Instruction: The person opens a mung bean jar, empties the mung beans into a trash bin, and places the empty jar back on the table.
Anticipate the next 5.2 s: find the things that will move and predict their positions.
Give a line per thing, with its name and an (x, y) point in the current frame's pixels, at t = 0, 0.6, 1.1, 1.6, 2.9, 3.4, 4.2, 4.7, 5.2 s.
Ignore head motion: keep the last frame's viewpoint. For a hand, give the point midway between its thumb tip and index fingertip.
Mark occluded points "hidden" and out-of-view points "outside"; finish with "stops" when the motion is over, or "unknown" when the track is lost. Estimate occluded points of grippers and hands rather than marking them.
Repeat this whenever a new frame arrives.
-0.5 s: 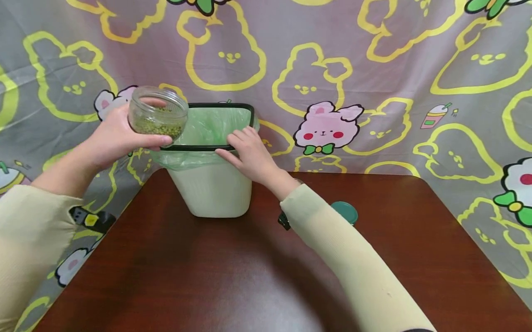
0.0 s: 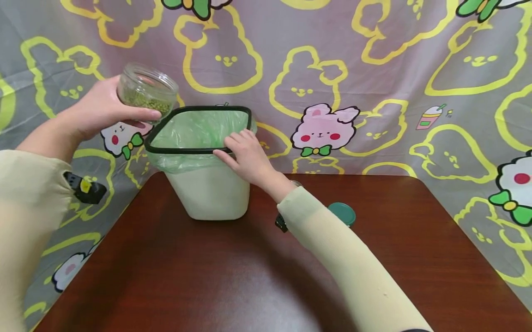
clear plastic mung bean jar: (148, 91) (138, 79) (157, 81) (166, 90) (163, 93) stops
left hand: (155, 102) (144, 84) (157, 88) (163, 96) (157, 98) stops

